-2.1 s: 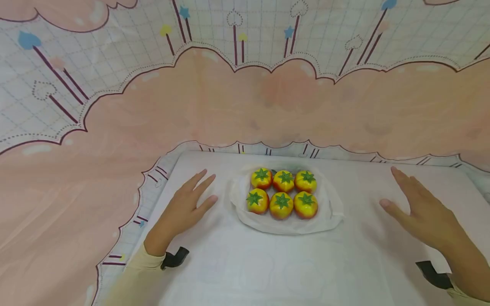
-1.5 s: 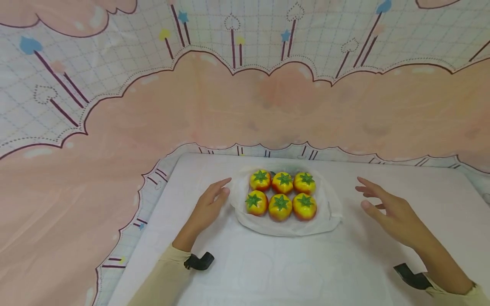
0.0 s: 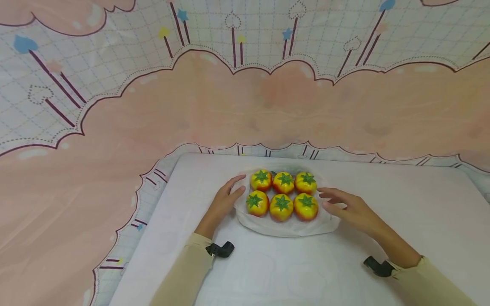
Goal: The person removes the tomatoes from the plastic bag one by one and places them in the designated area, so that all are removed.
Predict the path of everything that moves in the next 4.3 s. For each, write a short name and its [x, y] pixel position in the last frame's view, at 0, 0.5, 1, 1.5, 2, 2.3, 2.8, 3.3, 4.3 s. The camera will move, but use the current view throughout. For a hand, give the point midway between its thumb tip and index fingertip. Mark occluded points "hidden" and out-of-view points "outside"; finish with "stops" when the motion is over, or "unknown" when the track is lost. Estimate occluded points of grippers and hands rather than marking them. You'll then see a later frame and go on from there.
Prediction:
yellow-red tomato with green stem: [305, 206] [305, 206] [306, 206] [306, 206] [308, 205] [311, 204] [317, 202] [326, 198] [346, 193]
right hand: [315, 198] [308, 200] [302, 204] [301, 205] [304, 205] [307, 203] [312, 200] [322, 196] [343, 190]

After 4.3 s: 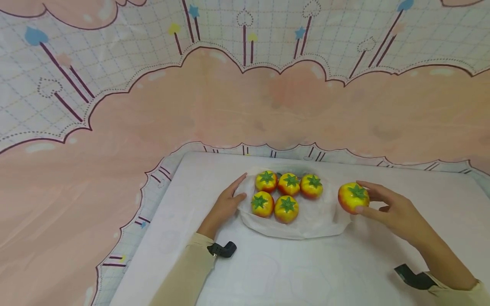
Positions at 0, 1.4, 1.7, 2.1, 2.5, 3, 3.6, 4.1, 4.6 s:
yellow-red tomato with green stem: [354, 197] [365, 191] [366, 189] [366, 187] [365, 188] [361, 189] stops
right hand: [351, 194] [362, 187] [363, 185] [363, 183] [362, 183] [356, 185] [356, 187] [357, 187] [360, 184]

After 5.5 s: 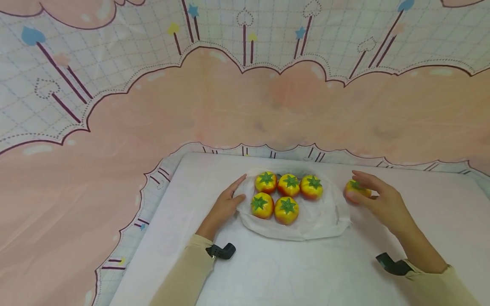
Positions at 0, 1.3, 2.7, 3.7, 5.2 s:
yellow-red tomato with green stem: [311, 187] [311, 187] [312, 187] [316, 187] [334, 187]
right hand: [345, 182] [312, 183] [307, 184] [311, 184] [329, 184]

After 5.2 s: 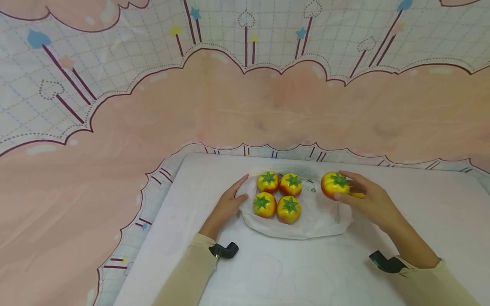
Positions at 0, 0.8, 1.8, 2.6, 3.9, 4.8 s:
yellow-red tomato with green stem: [335, 185] [353, 183] [372, 184] [389, 182] [391, 189] [389, 196]
right hand: [331, 182] [348, 179] [369, 179] [387, 177] [389, 184] [386, 190]

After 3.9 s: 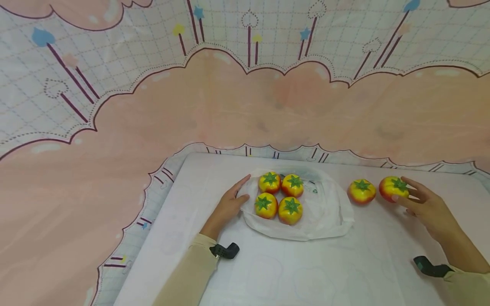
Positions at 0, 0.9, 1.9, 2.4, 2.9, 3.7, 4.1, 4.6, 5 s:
yellow-red tomato with green stem: [394, 190] [391, 197] [390, 197] [390, 197] [390, 199] stops
right hand: [392, 184] [388, 190] [387, 191] [387, 193] [390, 193] [394, 185] [369, 189] [338, 195] [326, 195]

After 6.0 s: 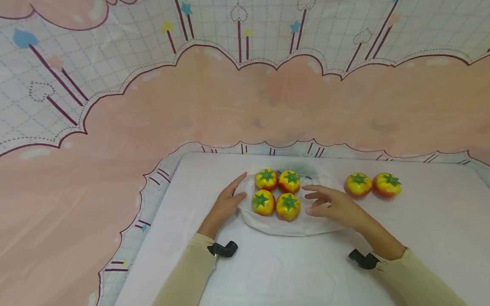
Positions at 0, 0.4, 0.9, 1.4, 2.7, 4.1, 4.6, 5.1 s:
yellow-red tomato with green stem: [288, 207] [288, 207] [288, 208] [288, 208] [295, 203] [331, 190] [342, 186] [356, 184]
right hand: [299, 199] [292, 202] [286, 205] [283, 205] [290, 201] [330, 186] [341, 181] [355, 181]

